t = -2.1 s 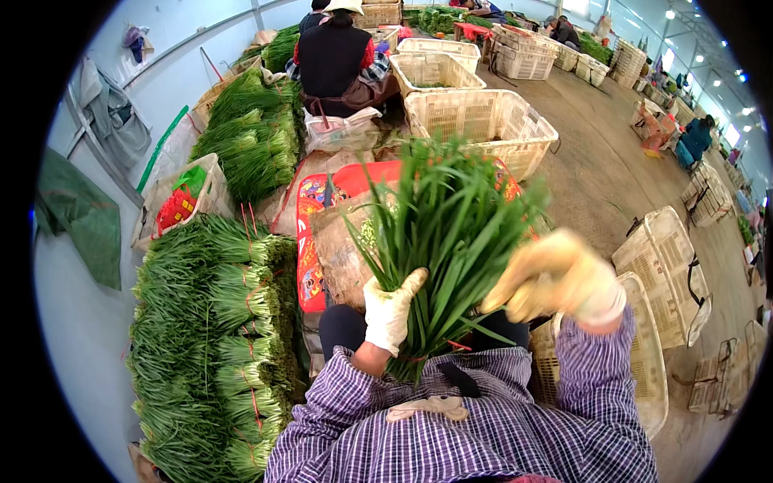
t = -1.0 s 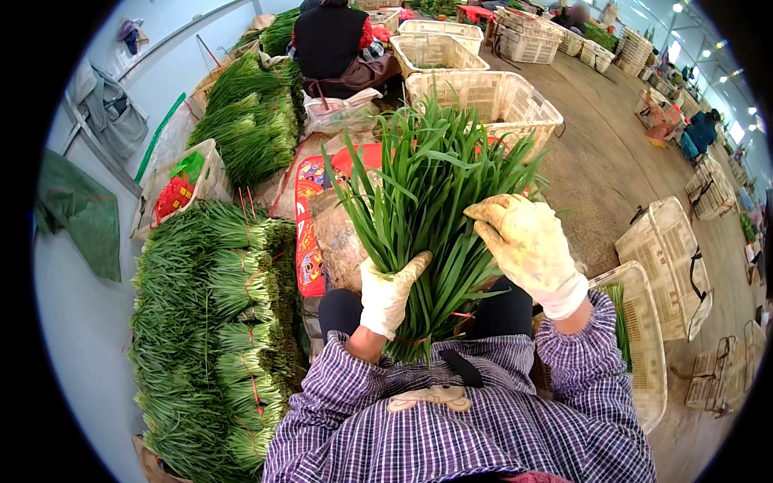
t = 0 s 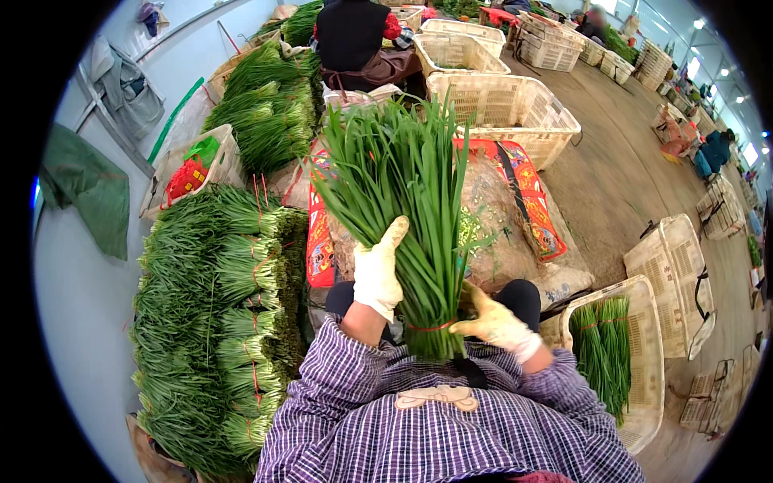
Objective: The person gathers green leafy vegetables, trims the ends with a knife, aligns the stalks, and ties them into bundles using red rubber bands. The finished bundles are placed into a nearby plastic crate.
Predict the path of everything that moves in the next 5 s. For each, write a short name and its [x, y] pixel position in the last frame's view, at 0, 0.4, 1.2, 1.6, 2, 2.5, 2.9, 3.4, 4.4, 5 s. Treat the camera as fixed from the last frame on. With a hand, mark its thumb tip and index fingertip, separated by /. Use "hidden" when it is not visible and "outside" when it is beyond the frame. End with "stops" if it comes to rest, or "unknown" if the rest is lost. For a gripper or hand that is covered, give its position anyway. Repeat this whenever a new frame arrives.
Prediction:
bundle of green chives with red band: [417, 229] [466, 242] [461, 214] [462, 236] [459, 243] [457, 242] [454, 247] [455, 250] [450, 247] [455, 250]
left hand: [407, 221]/[399, 211] [330, 319]/[372, 287] [441, 238]/[443, 225] [439, 233]/[435, 223] [443, 234]/[442, 224] [440, 235]/[438, 228] [440, 239]/[440, 232] [449, 245]/[446, 236] [437, 240]/[436, 233] [434, 243]/[433, 234]
right hand: [449, 330]/[463, 283] [498, 280]/[463, 283] [452, 232]/[481, 196] [509, 184]/[507, 177] [514, 209]/[515, 198] [478, 244]/[471, 236] [487, 215]/[482, 203] [473, 215]/[472, 209] [486, 260]/[487, 245] [541, 209]/[541, 195]

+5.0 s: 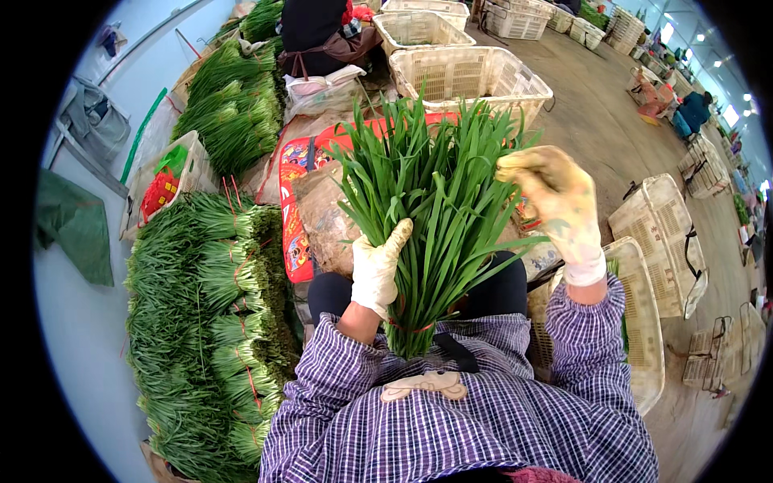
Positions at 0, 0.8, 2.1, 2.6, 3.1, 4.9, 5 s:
bundle of green chives with red band: [430, 229] [429, 218] [462, 215] [437, 205] [432, 210] [443, 255] [440, 237]
left hand: [407, 224]/[405, 215] [402, 218]/[409, 212] [348, 287]/[382, 290] [407, 217]/[416, 209] [410, 207]/[406, 195] [424, 266]/[422, 199] [428, 267]/[405, 189]
right hand: [516, 178]/[515, 162] [452, 199]/[493, 142] [497, 245]/[457, 246] [467, 207]/[467, 179] [497, 158]/[485, 154] [491, 227]/[444, 239] [512, 223]/[461, 246]

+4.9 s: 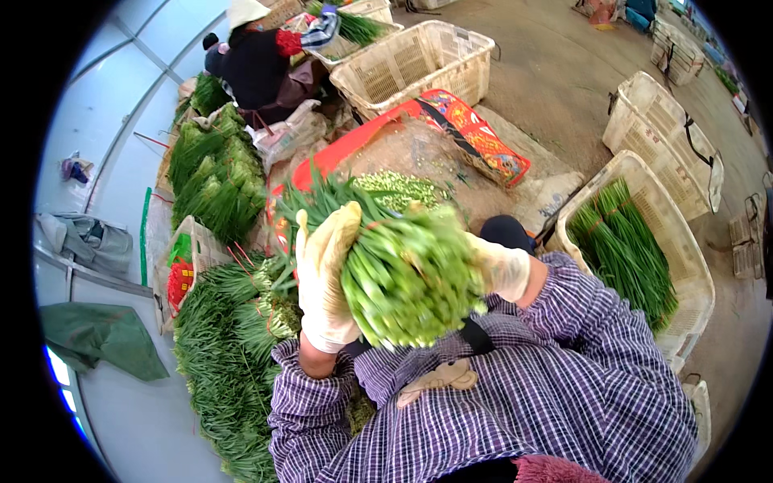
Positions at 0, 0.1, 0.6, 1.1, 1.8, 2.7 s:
bundle of green chives with red band: [393, 260] [376, 246] [422, 269] [426, 267] [397, 239] [671, 258]
left hand: [384, 274]/[349, 219] [378, 277]/[331, 217] [436, 321]/[400, 232] [435, 316]/[399, 234] [381, 238]/[343, 184] [456, 294]/[454, 271]
right hand: [430, 214]/[390, 244] [441, 205]/[404, 245] [419, 193]/[413, 181] [426, 174]/[411, 159] [407, 294]/[396, 219] [672, 284]/[691, 255]

